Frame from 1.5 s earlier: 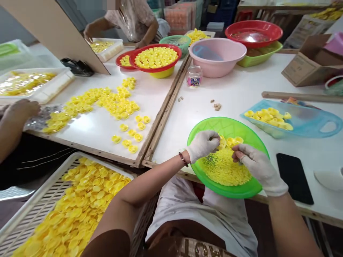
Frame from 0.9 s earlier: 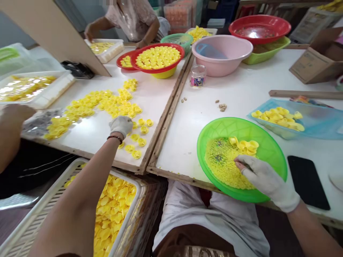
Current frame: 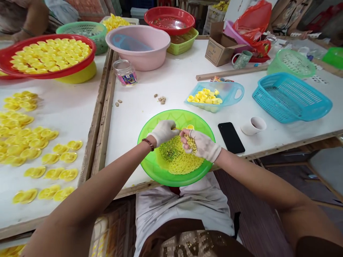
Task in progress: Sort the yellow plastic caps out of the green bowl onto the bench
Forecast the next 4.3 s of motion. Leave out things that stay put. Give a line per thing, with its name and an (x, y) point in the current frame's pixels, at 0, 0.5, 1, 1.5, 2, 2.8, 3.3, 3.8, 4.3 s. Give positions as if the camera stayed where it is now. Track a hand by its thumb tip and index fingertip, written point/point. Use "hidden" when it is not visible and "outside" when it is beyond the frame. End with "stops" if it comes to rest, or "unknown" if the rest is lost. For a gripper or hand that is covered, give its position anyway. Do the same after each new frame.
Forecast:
yellow plastic cap: hidden (179, 141) (180, 143) (177, 137) (139, 146) (80, 160) stops
yellow plastic cap: hidden hidden hidden hidden hidden hidden (179, 133) (181, 142) (177, 140)
left hand: (179, 132)/(176, 132) (180, 139)/(180, 140) (180, 142)/(179, 141) (176, 135)/(172, 136) unknown
right hand: (180, 129)/(183, 138) (185, 109)/(182, 121) (186, 111)/(185, 123) (182, 133)/(186, 138) (181, 148)/(180, 148) (170, 167)/(172, 163) (192, 114)/(192, 124) (189, 108)/(186, 120) (175, 146)/(179, 139)

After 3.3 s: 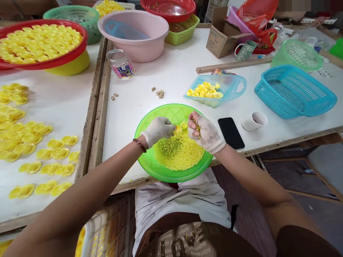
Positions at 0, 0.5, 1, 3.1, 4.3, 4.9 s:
yellow plastic cap: (177, 129) (179, 138) (175, 136) hidden hidden hidden
left hand: (178, 129)/(173, 130) (180, 136)/(176, 139) (175, 136)/(170, 136) (170, 123)/(171, 124) (180, 135)/(174, 136) (179, 134)/(175, 135)
right hand: (191, 109)/(191, 120) (188, 103)/(184, 115) (173, 142)/(177, 135) (180, 128)/(182, 133) (195, 101)/(191, 118) (196, 99)/(191, 117)

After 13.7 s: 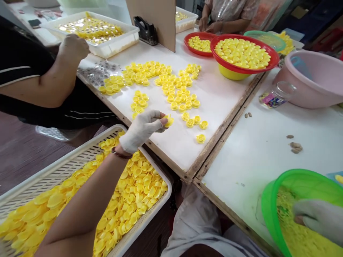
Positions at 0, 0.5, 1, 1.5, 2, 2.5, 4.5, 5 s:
yellow plastic cap: (168, 121) (263, 163) (323, 204) (324, 209) (332, 218) (211, 141) hidden hidden
left hand: (170, 119)/(168, 119) (273, 171)/(261, 150) outside/(325, 201) outside/(322, 203) outside/(331, 213) (218, 144)/(211, 139) unknown

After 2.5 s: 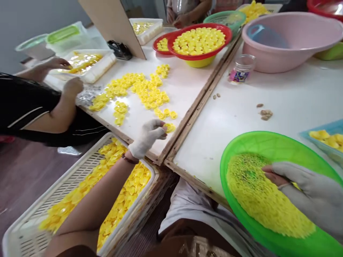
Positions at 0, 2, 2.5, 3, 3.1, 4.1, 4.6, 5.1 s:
green plastic bowl: (281, 193) (281, 193) (281, 193) (297, 188) (299, 190) (305, 193) (304, 196) (290, 190)
pile of yellow caps: (328, 139) (328, 139) (328, 139) (328, 139) (328, 139) (328, 139) (328, 139) outside
right hand: (271, 178)/(264, 171) (274, 177)/(265, 179) outside (303, 177)/(296, 170) (278, 173)/(281, 166) outside unknown

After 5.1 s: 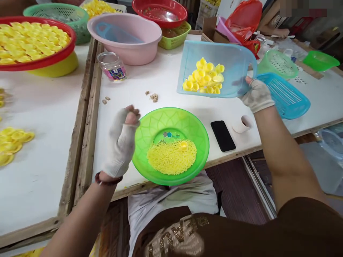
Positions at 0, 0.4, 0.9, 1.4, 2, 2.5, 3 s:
translucent blue scoop: (215, 69) (198, 79) (201, 59) (204, 79) (206, 93) stops
pile of yellow caps: (204, 79) (192, 97) (175, 134) (165, 135) stops
yellow plastic cap: hidden hidden hidden hidden (161, 139) (174, 149) (173, 151)
left hand: (133, 116)/(136, 107) (155, 102)/(166, 110) (162, 114)/(165, 117) (159, 134)/(158, 136) (158, 139)/(159, 134) (166, 151)/(171, 149) (170, 151)/(174, 151)
right hand: (244, 77)/(243, 78) (231, 72)/(231, 72) (242, 66)/(242, 63) unknown

